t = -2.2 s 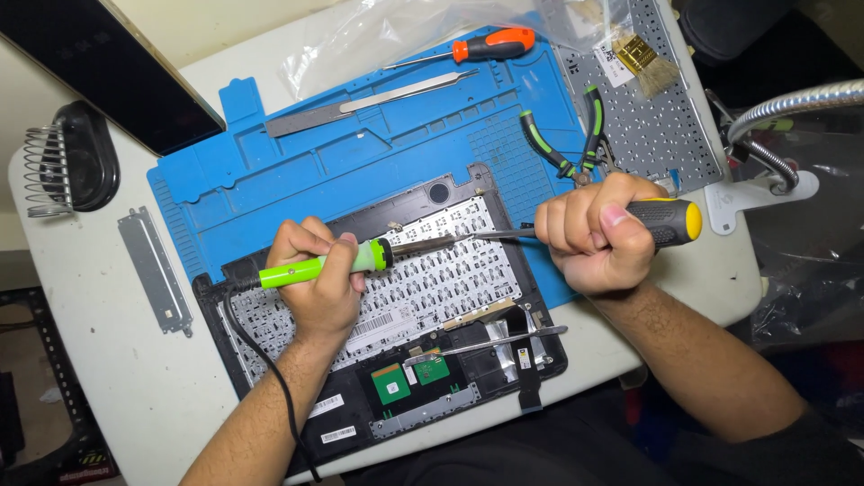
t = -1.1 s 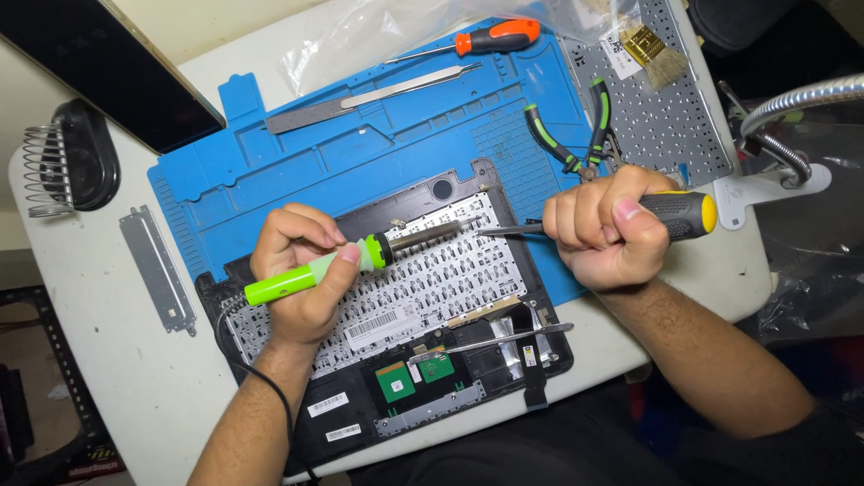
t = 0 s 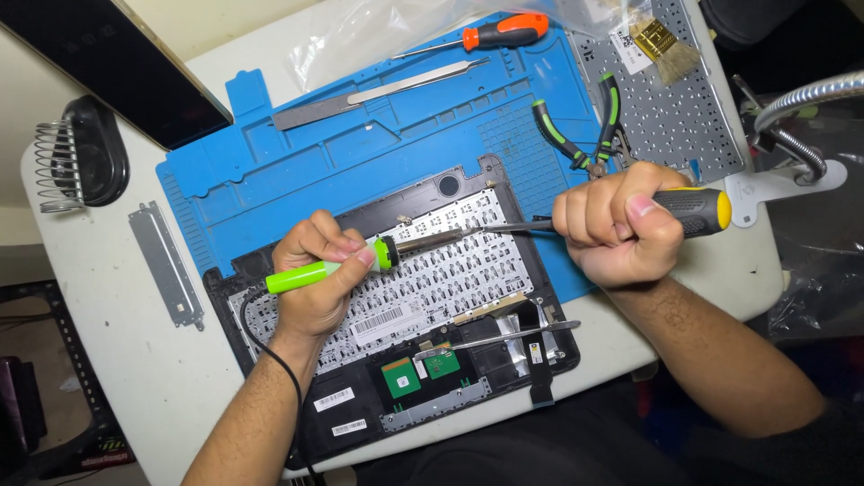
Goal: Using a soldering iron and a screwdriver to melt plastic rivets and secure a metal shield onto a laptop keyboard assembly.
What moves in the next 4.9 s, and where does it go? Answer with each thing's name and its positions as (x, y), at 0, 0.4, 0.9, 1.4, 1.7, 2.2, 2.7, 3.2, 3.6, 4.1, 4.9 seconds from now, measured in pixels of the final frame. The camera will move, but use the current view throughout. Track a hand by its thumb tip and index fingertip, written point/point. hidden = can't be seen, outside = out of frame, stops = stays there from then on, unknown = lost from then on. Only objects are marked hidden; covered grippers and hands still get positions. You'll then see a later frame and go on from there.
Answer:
green soldering iron: (371, 255) (375, 256) (376, 260) (376, 260) (376, 266) (388, 261) (377, 262) (377, 261) (381, 268) (370, 261) (375, 263)
left hand: (367, 253)/(339, 267) (372, 252)/(343, 266) (374, 256)/(349, 273) (371, 253)/(348, 274) (374, 262)/(346, 283) (388, 262)/(362, 280) (374, 261)/(349, 278) (374, 259)/(349, 275) (382, 265)/(356, 285) (364, 255)/(337, 270) (372, 261)/(350, 274)

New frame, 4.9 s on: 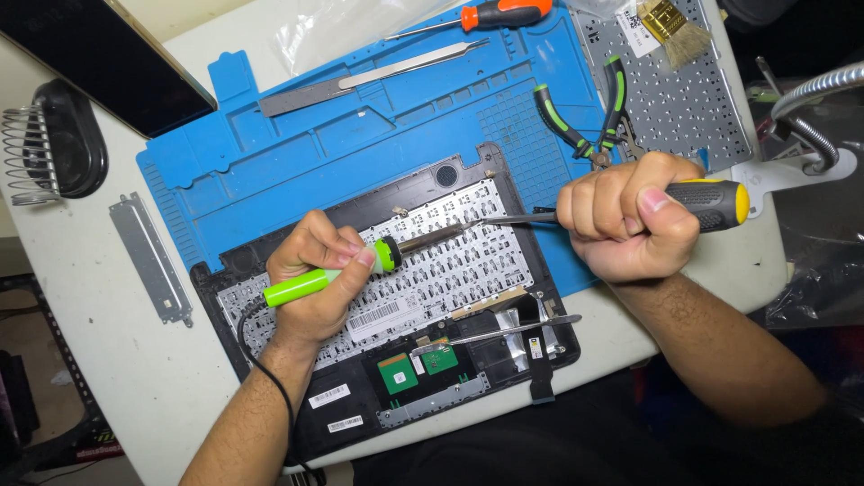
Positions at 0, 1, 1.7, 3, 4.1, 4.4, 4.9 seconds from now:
green soldering iron: (371, 258) (369, 255) (353, 249) stops
yellow and black screwdriver: (620, 212) (621, 212) (621, 220) (620, 218) (614, 209) (614, 206) (649, 265)
left hand: (368, 255)/(345, 269) (362, 251)/(339, 265) (339, 241)/(309, 261) (338, 238)/(307, 258) (330, 229)/(304, 244) stops
right hand: (643, 197)/(636, 220) (642, 195)/(638, 221) (643, 206)/(639, 238) (636, 206)/(639, 235) (646, 181)/(640, 208) (655, 175)/(644, 203) (707, 254)/(690, 274)

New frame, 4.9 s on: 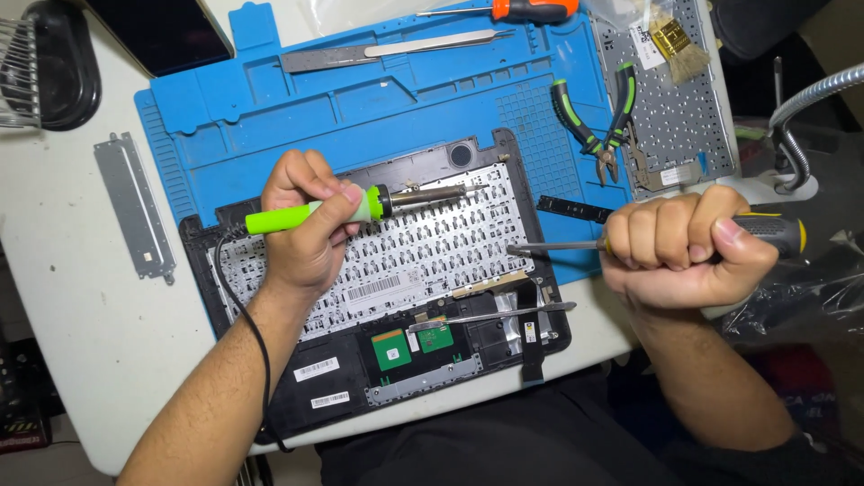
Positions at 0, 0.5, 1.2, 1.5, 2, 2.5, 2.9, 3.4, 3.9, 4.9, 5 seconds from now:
green soldering iron: (365, 205) (364, 206) (388, 235) (381, 227) (381, 224) (382, 225) (381, 226) (367, 262) (373, 272) (376, 284) (380, 284)
yellow and black screwdriver: (661, 242) (648, 231) (642, 226) (654, 242) (651, 255) (625, 252) (620, 263) (613, 247) (615, 249) stops
left hand: (352, 188)/(323, 200) (353, 192)/(321, 203) (386, 224)/(355, 233) (376, 212)/(342, 221) (375, 209)/(341, 218) (377, 208)/(343, 217) (378, 210)/(344, 219) (360, 247)/(328, 259) (368, 259)/(340, 273) (367, 275)/(342, 291) (373, 275)/(348, 293)
right hand: (719, 230)/(697, 252) (702, 215)/(679, 239) (668, 211)/(662, 233) (708, 232)/(687, 251) (697, 248)/(679, 266) (665, 239)/(653, 260) (648, 256)/(644, 277) (629, 235)/(627, 257) stops

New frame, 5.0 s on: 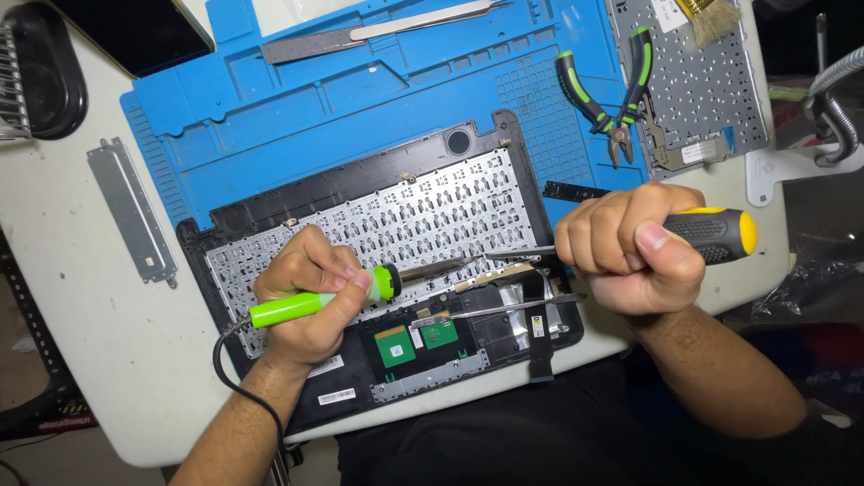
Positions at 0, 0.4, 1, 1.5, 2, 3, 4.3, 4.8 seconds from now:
green soldering iron: (371, 285) (369, 287) (366, 285) (371, 288) (313, 268) (301, 267) (289, 267) (292, 291)
yellow and black screwdriver: (625, 244) (625, 244) (623, 244) (622, 247) (626, 251) (625, 252) (632, 240) (586, 246)
left hand: (364, 275)/(338, 297) (362, 280)/(338, 301) (356, 278)/(332, 296) (365, 280)/(342, 301) (286, 257)/(255, 276) (278, 257)/(243, 274) (258, 258)/(228, 273) (268, 276)/(236, 295)
right hand: (635, 232)/(635, 258) (639, 232)/(636, 258) (640, 232)/(637, 258) (638, 238)/(638, 259) (635, 246)/(634, 270) (636, 250)/(639, 277) (675, 230)/(664, 249) (625, 231)/(615, 253)

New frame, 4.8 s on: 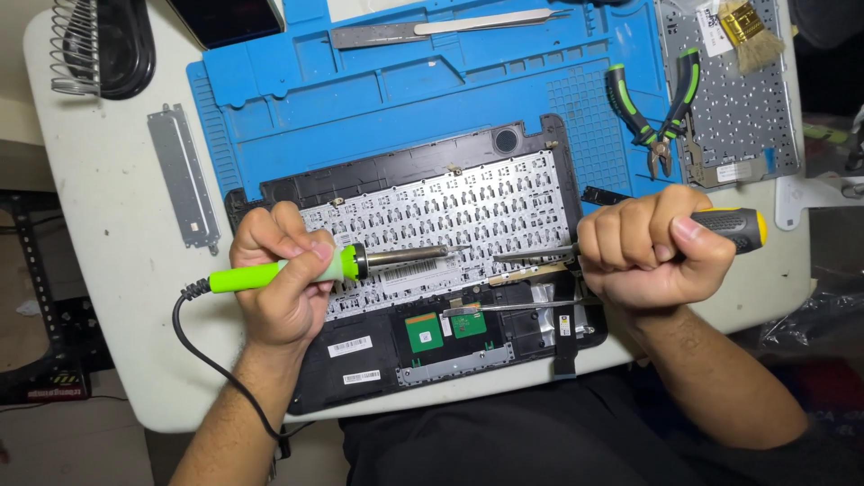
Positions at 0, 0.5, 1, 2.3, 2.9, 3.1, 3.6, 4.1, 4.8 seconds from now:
green soldering iron: (342, 263) (354, 267) (377, 264) (379, 269) (379, 270) (380, 271) (380, 271) (379, 272) (238, 265)
left hand: (320, 246)/(290, 261) (335, 250)/(306, 262) (367, 247)/(335, 260) (364, 253)/(337, 271) (366, 256)/(339, 274) (371, 255)/(344, 275) (368, 255)/(341, 273) (367, 259)/(340, 274) (192, 260)/(178, 285)
right hand: (676, 230)/(662, 252) (666, 230)/(655, 251) (648, 232)/(645, 254) (649, 236)/(648, 258) (651, 237)/(646, 256) (654, 235)/(649, 255) (654, 232)/(649, 252) (654, 232)/(649, 252) (653, 245)/(654, 272)

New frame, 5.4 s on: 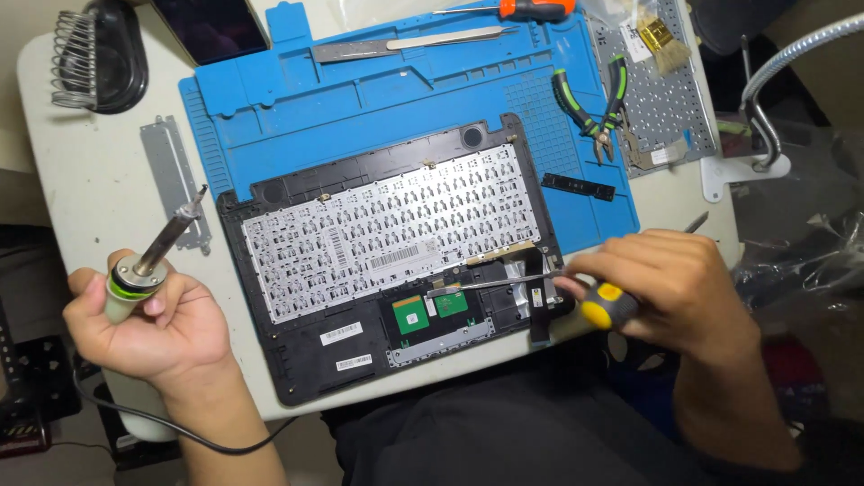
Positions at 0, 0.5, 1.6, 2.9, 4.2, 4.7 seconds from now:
green soldering iron: (144, 266) (162, 260) (161, 261) (170, 262) (179, 263) (186, 261)
yellow and black screwdriver: (618, 311) (588, 297) (738, 344) (674, 258) (584, 227) (519, 228)
thin metal spudger: (504, 282) (499, 285) (625, 333) (577, 254) (503, 202) (489, 193)
flat keyboard ribbon cable: (537, 298) (537, 298) (553, 295) (532, 217) (498, 206) (506, 180)
left hand: (101, 284)/(106, 308) (121, 274)/(117, 305) (119, 274)/(115, 302) (127, 274)/(116, 292) (136, 272)/(128, 302) (145, 268)/(137, 304)
right hand: (559, 292)/(572, 275) (592, 290)/(563, 280) (681, 336)/(673, 326) (629, 251)/(624, 249) (560, 227)/(549, 224) (488, 245)/(508, 238)

